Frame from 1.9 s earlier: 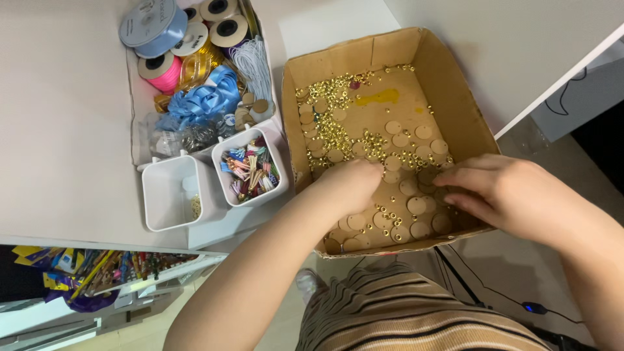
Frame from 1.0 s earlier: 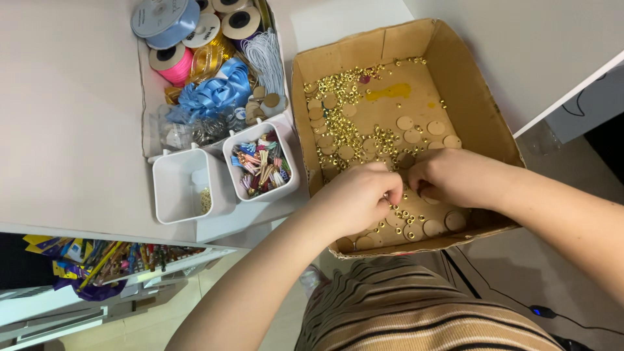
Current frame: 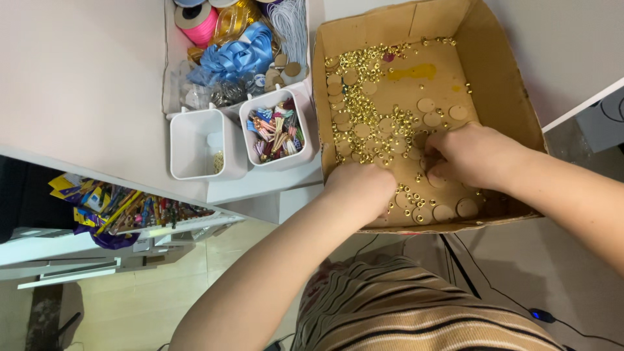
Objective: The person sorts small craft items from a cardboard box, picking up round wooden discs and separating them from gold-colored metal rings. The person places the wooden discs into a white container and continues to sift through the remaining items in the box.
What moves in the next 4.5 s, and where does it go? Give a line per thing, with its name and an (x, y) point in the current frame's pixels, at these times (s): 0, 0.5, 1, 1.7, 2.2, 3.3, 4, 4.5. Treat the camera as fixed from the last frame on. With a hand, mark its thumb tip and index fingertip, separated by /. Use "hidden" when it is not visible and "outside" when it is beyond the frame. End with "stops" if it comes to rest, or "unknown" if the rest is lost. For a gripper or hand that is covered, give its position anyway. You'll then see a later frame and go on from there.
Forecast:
small stack of wooden discs: hidden hidden (495, 147) (565, 284) (551, 282) (543, 267) (541, 264) (547, 260)
left hand: (365, 201)/(370, 201) (385, 168)/(385, 172) (396, 170)/(414, 174) (426, 184)/(432, 176) (467, 168)/(475, 177) (448, 159)/(464, 166) (465, 184)/(464, 165) (476, 165)/(482, 170)
right hand: (438, 176)/(435, 161) (441, 191)/(433, 174) (495, 158)/(514, 160) outside/(586, 266) outside/(558, 240) (613, 234)/(551, 230) (606, 230)/(549, 228) (614, 224)/(556, 224)

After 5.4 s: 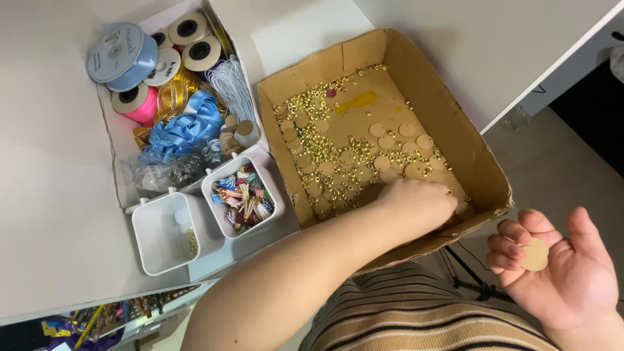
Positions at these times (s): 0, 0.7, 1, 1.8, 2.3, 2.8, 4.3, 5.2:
small stack of wooden discs: (533, 254) (523, 252) (562, 219) hidden hidden hidden hidden hidden
handful of wooden discs: hidden hidden (437, 180) (309, 276) (313, 285) (312, 280) (325, 282) (316, 280)
left hand: (437, 212)/(440, 210) (423, 183)/(418, 176) (444, 143)/(461, 150) (310, 255)/(299, 237) (312, 261)/(301, 245) (315, 261)/(303, 245) (328, 266)/(319, 255) (313, 261)/(307, 254)
right hand: (578, 209)/(535, 224) (563, 204)/(515, 219) (614, 180)/(547, 189) (432, 236)/(415, 252) (413, 202)/(418, 204) (395, 171)/(401, 162) (335, 179)/(324, 165) (362, 258)/(367, 248)

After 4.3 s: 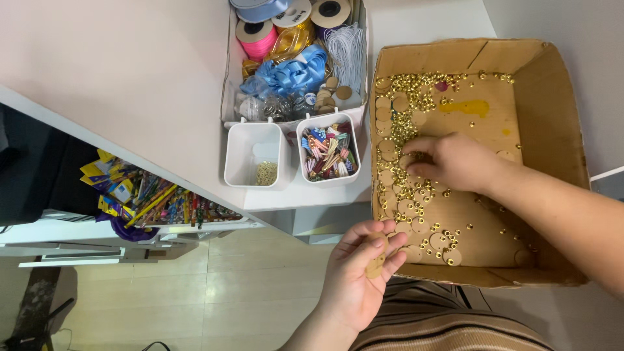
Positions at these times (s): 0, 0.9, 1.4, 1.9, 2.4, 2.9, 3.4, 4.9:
white disc with blue logo: hidden hidden (410, 255) (408, 238) (406, 221) (404, 204) stops
left hand: (384, 243)/(379, 230) (372, 233)/(368, 225) (372, 238)/(369, 230) (371, 237)/(370, 229) (372, 237)/(373, 227) (370, 230)/(370, 222) (370, 230)/(371, 222) (377, 229)/(372, 219)
right hand: (411, 172)/(403, 155) (408, 254)/(415, 248) (420, 258)/(422, 252) (427, 232)/(401, 235) (415, 257)/(412, 252) (432, 206)/(438, 205) (453, 198)/(433, 189) (441, 245)/(446, 242)

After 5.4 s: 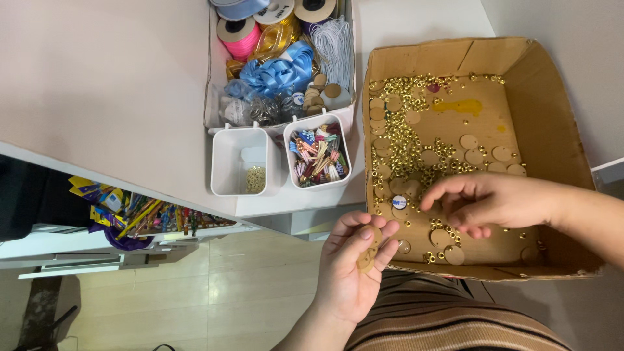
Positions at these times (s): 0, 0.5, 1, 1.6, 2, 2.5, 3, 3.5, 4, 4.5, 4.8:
handful of wooden discs: (368, 251) (369, 258) (371, 260) (426, 243) (395, 192) (356, 127) (346, 114) (338, 104) (331, 95) stops
left hand: (372, 231)/(366, 221) (378, 236)/(369, 224) (380, 234)/(370, 222) (413, 195)/(430, 198) (412, 185)/(419, 185) (353, 94)/(353, 96) (347, 92)/(344, 103) (417, 107)/(422, 67) (406, 189)/(408, 193) (426, 191)/(431, 195) (427, 213)/(421, 199)
right hand: (457, 226)/(423, 214) (456, 246)/(424, 245) (467, 239)/(479, 236) (416, 236)/(407, 214) (397, 270)/(404, 230) (491, 274)/(470, 157) (496, 229)/(481, 188) (464, 162)/(450, 156) (460, 181)/(450, 172) (495, 158)/(479, 157) (497, 128)/(486, 138)

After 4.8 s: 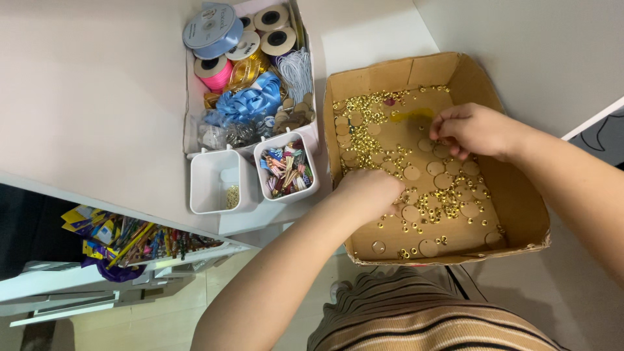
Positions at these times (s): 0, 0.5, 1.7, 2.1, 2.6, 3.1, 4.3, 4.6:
left hand: (391, 213)/(386, 201) (389, 139)/(392, 147) (382, 187)/(388, 191) (405, 179)/(399, 173) (423, 172)/(435, 172) (429, 164)/(436, 168) (436, 193)/(430, 183) (442, 183)/(437, 171)
right hand: (443, 131)/(435, 141) (428, 159)/(431, 146) (466, 154)/(444, 161) (449, 160)/(459, 155) (486, 153)/(482, 162) (473, 171)/(467, 169) (459, 190)/(453, 181) (457, 181)/(460, 174)

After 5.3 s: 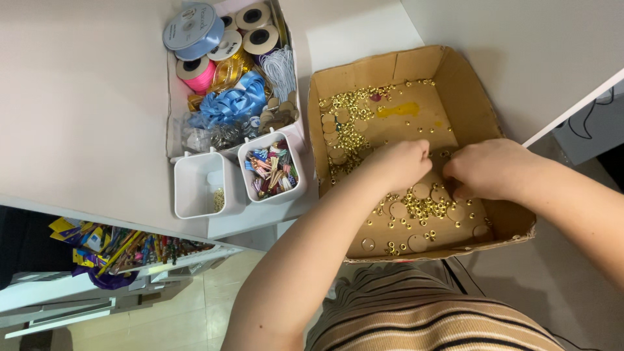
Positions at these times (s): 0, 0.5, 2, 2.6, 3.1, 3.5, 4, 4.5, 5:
pile of wooden discs: hidden hidden (392, 192) (332, 203) (315, 223) (313, 224) (319, 223) (334, 231) (334, 203)
left hand: (424, 160)/(418, 167) (419, 186)/(417, 182) (371, 163)/(384, 163) (328, 183)/(327, 172) (300, 202)/(305, 207) (296, 208)/(303, 185) (303, 203)/(310, 180) (323, 201)/(330, 186) (321, 174)/(335, 154)
right hand: (460, 200)/(463, 187) (467, 191)/(462, 195) (378, 190)/(378, 171) (454, 218)/(445, 221) (427, 213)/(426, 209) (405, 220)/(413, 210) (395, 212)/(386, 211) (409, 209)/(393, 210) (393, 209)/(392, 197)

